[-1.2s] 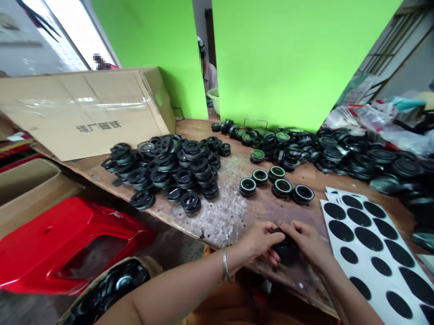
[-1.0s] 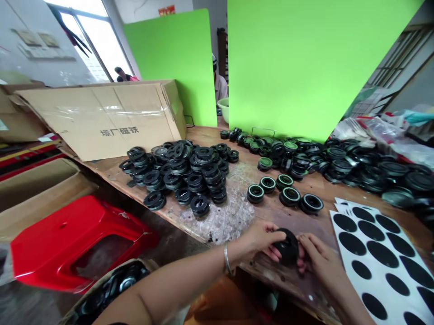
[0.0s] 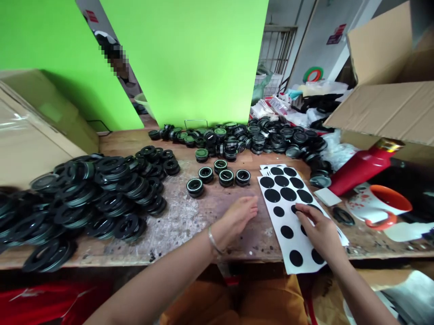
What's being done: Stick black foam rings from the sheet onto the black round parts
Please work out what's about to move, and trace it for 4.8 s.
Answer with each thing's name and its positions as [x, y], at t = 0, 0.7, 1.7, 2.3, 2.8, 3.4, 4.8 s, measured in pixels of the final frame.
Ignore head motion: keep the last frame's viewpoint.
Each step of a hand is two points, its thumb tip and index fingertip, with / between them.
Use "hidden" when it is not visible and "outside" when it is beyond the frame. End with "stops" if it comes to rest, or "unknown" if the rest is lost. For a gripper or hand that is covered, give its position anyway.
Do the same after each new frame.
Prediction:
black round part: [195, 187] [195, 187] [195, 187] [204, 200] [236, 238] stops
black foam ring: [267, 182] [267, 182] hidden [234, 210] [228, 227] [241, 227] [234, 233]
white sheet of black foam rings: [290, 219] [301, 223] [293, 225] stops
left hand: [259, 197]/[259, 200] [282, 204]/[279, 205] [280, 211]/[277, 209] [201, 196]/[203, 196] [228, 229]/[224, 227] [230, 235]/[226, 223] [225, 231]/[223, 239]
right hand: [297, 213]/[296, 208] [282, 199]/[277, 202] unknown

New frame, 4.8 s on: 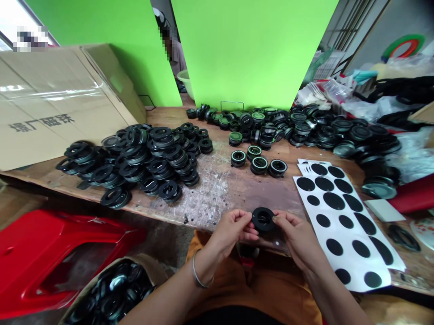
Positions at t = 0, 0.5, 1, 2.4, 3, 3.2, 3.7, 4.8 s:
black round part: [263, 222] [263, 222] [263, 222] [211, 156] stops
black foam ring: [263, 218] [263, 218] [263, 218] [210, 153] stops
black foam ring: [306, 184] [306, 184] [306, 184] [306, 184] [306, 184] [308, 183] [305, 189] [290, 201]
white sheet of black foam rings: [336, 227] [336, 227] [336, 227] [336, 227] [344, 230] [346, 233] [345, 235] [341, 234]
left hand: [256, 213]/[252, 220] [258, 215]/[253, 213] [260, 212]/[254, 213] [280, 185]/[277, 185] [322, 189]/[317, 188] [327, 191]/[319, 191] [313, 201]/[314, 195] [259, 179]/[256, 176]
right hand: [272, 217]/[273, 221] [274, 217]/[277, 228] [267, 210]/[270, 216] [352, 219]/[349, 216] [346, 203]/[337, 198] [324, 189]/[316, 190] [316, 190]/[316, 188] [309, 220]/[303, 204]

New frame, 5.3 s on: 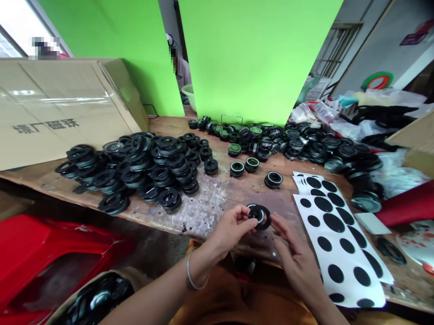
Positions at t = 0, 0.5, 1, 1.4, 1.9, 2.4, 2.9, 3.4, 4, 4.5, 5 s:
black round part: [255, 215] [255, 215] [255, 215] [255, 215] [260, 222] [260, 222] [261, 221] [260, 221] [254, 217] hidden hidden
left hand: [260, 221]/[255, 218] [255, 223]/[253, 214] [255, 216]/[249, 219] [253, 214]/[250, 220] [253, 214]/[249, 220] [252, 212]/[249, 220] [256, 215]/[251, 213] [255, 214]/[253, 214] [251, 205]/[248, 209] [207, 160]/[208, 158] [206, 167]/[211, 166]
right hand: [276, 238]/[272, 219] [272, 223]/[275, 233] [276, 223]/[275, 225] [272, 218]/[274, 224] [269, 217]/[269, 222] [268, 217]/[269, 222] [270, 220]/[272, 224] [267, 217]/[267, 216] [261, 210]/[265, 217] [344, 241]/[341, 249] outside

